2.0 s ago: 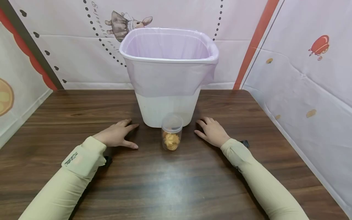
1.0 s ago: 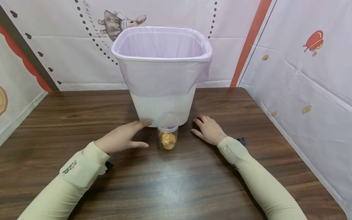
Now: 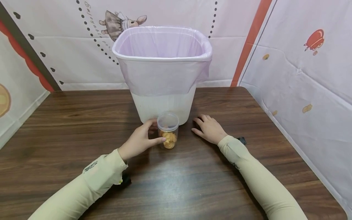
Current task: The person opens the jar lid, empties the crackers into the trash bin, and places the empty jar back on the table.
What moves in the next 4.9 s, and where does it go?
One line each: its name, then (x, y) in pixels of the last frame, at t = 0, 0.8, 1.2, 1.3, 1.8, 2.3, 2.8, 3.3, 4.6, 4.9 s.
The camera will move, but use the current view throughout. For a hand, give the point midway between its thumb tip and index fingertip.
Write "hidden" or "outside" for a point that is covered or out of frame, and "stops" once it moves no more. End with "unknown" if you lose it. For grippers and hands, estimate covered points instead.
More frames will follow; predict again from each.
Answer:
right hand: (191, 124) (192, 122) (192, 119) (193, 117) (188, 107) (183, 105) (181, 108) (179, 110) (173, 116) (172, 117)

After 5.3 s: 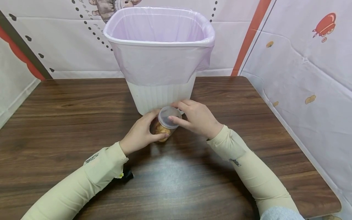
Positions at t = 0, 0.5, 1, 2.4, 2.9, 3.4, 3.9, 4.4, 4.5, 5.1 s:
right hand: (168, 113) (166, 118) (166, 118) (165, 118) (165, 114) (164, 119) stops

